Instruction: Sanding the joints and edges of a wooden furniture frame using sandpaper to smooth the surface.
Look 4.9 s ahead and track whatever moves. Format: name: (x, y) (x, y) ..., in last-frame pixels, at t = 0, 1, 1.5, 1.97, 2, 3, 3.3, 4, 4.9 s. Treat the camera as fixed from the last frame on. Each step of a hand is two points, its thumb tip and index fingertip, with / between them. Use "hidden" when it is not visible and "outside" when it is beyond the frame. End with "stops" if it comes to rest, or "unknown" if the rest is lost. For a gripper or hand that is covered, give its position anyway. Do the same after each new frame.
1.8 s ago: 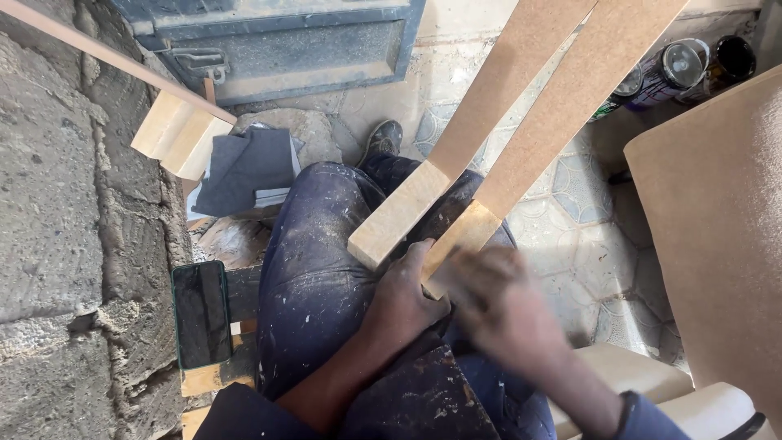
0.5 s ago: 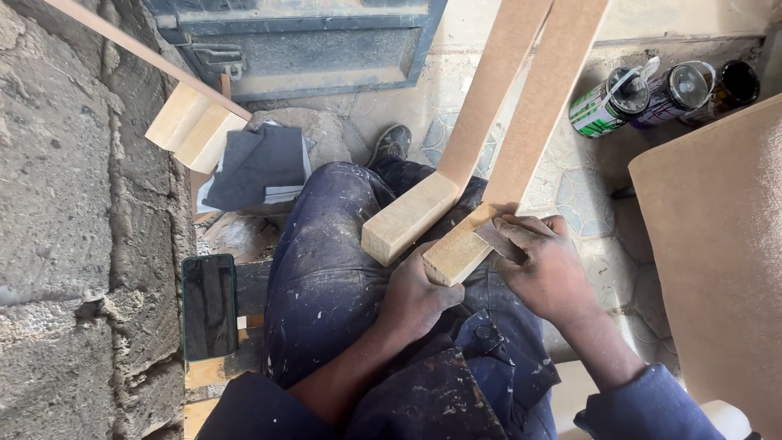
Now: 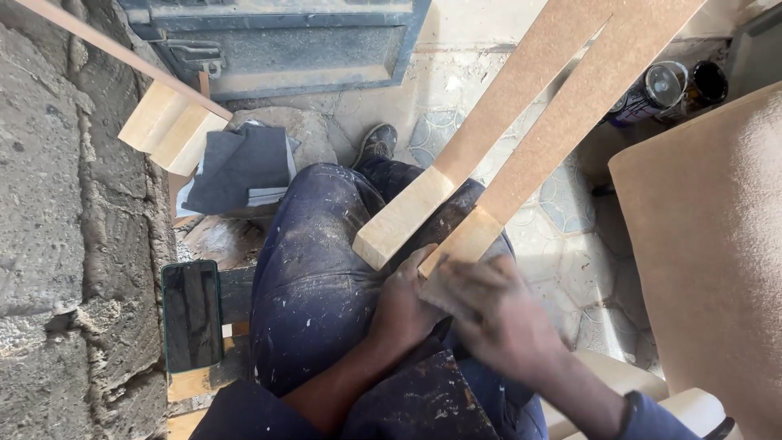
forked wooden frame with block feet: (538, 149) (556, 156) (552, 153) (560, 163) (559, 162) (569, 175) (571, 175) (567, 179) (573, 174)
small folded sandpaper piece: (442, 288) (436, 292) (470, 251) (427, 307) (427, 294) (451, 270) (441, 268) (440, 263) (481, 235)
left hand: (453, 305)/(432, 246) (444, 297)/(435, 243) (443, 303)/(438, 245) (444, 286)/(436, 240) (444, 287)/(435, 239) (437, 300)/(439, 244) (443, 289)/(435, 244) (431, 293)/(430, 243) (438, 302)/(440, 241)
right hand: (467, 318)/(444, 267) (444, 317)/(434, 285) (471, 265)/(466, 235) (448, 325)/(426, 281) (450, 325)/(428, 282) (476, 294)/(449, 258) (472, 300)/(447, 253) (464, 295)/(441, 250) (480, 246)/(480, 220)

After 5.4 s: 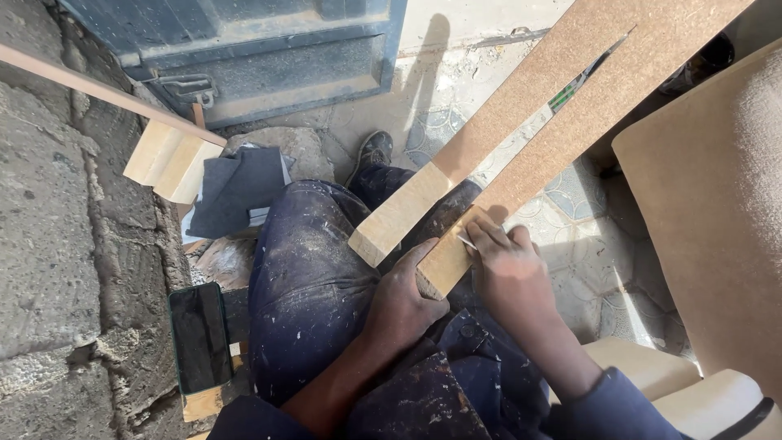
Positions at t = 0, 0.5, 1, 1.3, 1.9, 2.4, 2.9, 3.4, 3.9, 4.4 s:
forked wooden frame with block feet: (547, 152) (521, 148) (503, 149) (496, 139) (496, 142) (499, 147) (503, 156) (506, 155) stops
small folded sandpaper piece: (472, 240) (463, 256) (462, 285) (455, 270) (454, 270) (462, 280) (443, 268) (427, 253) (435, 272) (421, 249)
left hand: (437, 304)/(433, 240) (423, 312)/(416, 247) (400, 318)/(402, 245) (403, 305)/(399, 240) (431, 276)/(400, 247) (430, 288)/(400, 251) (422, 309)/(402, 260) (419, 306)/(397, 268) (425, 307)/(398, 274) (428, 307)/(390, 270)
right hand: (470, 248)/(468, 229) (464, 283)/(461, 245) (474, 349)/(462, 254) (455, 323)/(466, 254) (444, 319)/(450, 253) (485, 316)/(460, 265) (475, 300)/(445, 246) (445, 281)/(432, 234) (433, 296)/(433, 253) (426, 270)/(421, 231)

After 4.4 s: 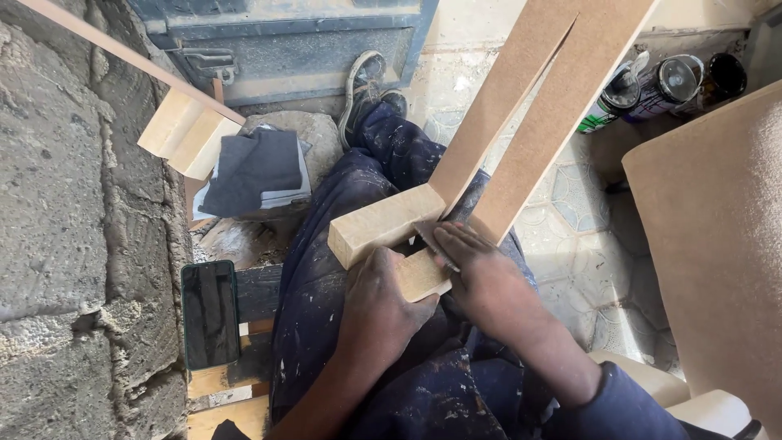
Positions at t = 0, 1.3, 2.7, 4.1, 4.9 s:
small folded sandpaper piece: (435, 242) (446, 247) (472, 274) (447, 294) (479, 268)
right hand: (439, 264)/(436, 225) (451, 257)/(436, 233) (508, 310)/(449, 248) (484, 338)/(444, 275) (494, 286)/(469, 258)

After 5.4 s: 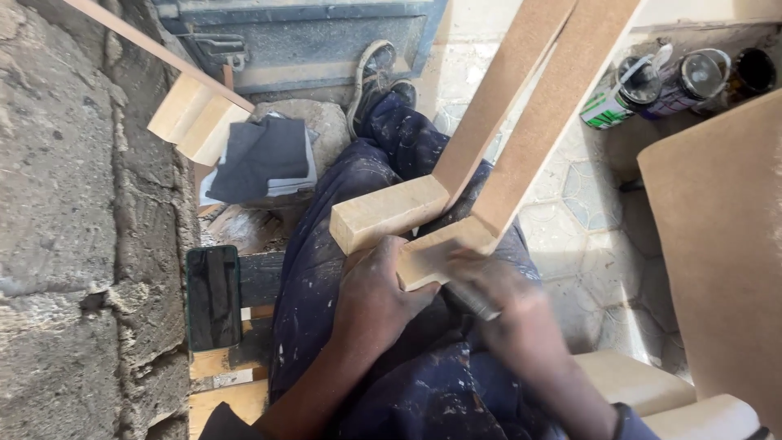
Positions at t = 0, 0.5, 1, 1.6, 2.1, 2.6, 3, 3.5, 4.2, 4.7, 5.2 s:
forked wooden frame with block feet: (525, 147) (531, 141) (541, 137) (523, 128) (523, 130) (571, 133) (577, 150) (576, 147) (578, 144) (576, 141) (569, 150)
small folded sandpaper piece: (462, 284) (438, 287) (472, 257) (453, 261) (449, 261) (470, 251) (456, 251) (457, 246) (417, 276) (450, 239) (393, 299)
left hand: (431, 293)/(404, 252) (431, 291)/(408, 248) (435, 296)/(413, 242) (438, 289)/(402, 235) (417, 220)/(399, 200) (417, 194)/(413, 176) (420, 190)/(411, 169) (418, 193)/(412, 177) (425, 197)/(414, 172) (425, 198)/(414, 168) (438, 164)/(417, 176)
right hand: (474, 295)/(447, 268) (457, 309)/(439, 268) (458, 288)/(470, 247) (460, 304)/(442, 239) (444, 300)/(439, 239) (466, 284)/(456, 237) (450, 289)/(459, 232) (448, 279)/(457, 238) (420, 311)/(412, 280) (441, 267)/(451, 230) (426, 331)/(374, 277)

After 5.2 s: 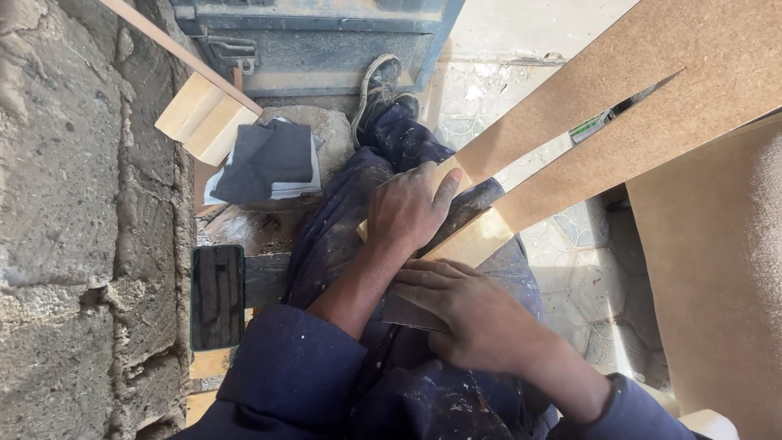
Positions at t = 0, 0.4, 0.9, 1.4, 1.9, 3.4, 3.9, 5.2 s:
forked wooden frame with block feet: (584, 164) (583, 153) (569, 151) (571, 153) (560, 139) (554, 142) (555, 148) (563, 146)
small folded sandpaper piece: (411, 308) (451, 282) (450, 291) (500, 252) (515, 271) (472, 296) (497, 265) (471, 286)
left hand: (454, 175)/(431, 185) (454, 197)/(430, 187) (445, 206)/(425, 176) (446, 207)/(424, 173) (473, 232)/(437, 174) (468, 218)/(439, 170) (467, 223)/(440, 175) (464, 224)/(436, 174)
right hand: (444, 340)/(391, 285) (483, 313)/(445, 272) (442, 325)/(443, 282) (485, 283)/(494, 245) (534, 279)/(524, 256) (458, 338)/(459, 277) (484, 280)/(485, 242) (453, 311)/(460, 265)

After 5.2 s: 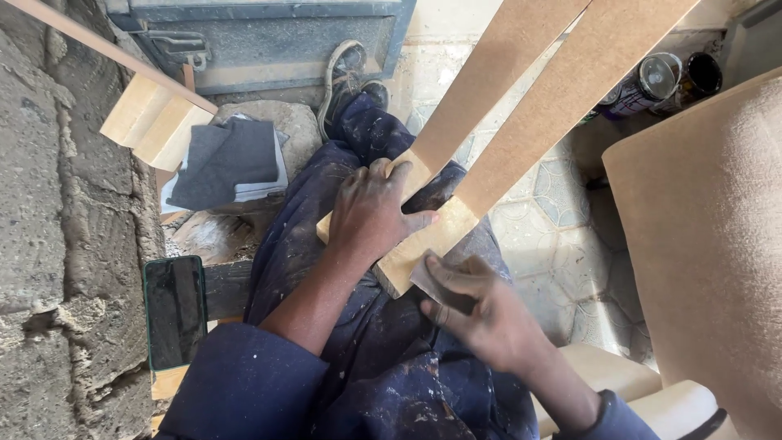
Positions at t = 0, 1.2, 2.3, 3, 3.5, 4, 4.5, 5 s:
forked wooden frame with block feet: (525, 132) (523, 134) (525, 130) (522, 125) (519, 130) (516, 130) (496, 141) (491, 148)
small folded sandpaper piece: (437, 281) (471, 240) (443, 250) (437, 258) (415, 248) (426, 250) (441, 259) (410, 247)
left hand: (432, 217)/(401, 168) (433, 216)/(406, 165) (409, 180)/(397, 174) (399, 183)/(398, 177) (398, 180)/(397, 180) (386, 154)/(387, 189) (386, 161)/(382, 197) (386, 160)/(378, 202)
right hand: (419, 308)/(427, 260) (461, 265)/(467, 222) (423, 268)/(442, 239) (434, 287)/(434, 242) (404, 277)/(413, 247) (421, 276)/(412, 249) (455, 295)/(434, 255) (411, 274)/(405, 240)

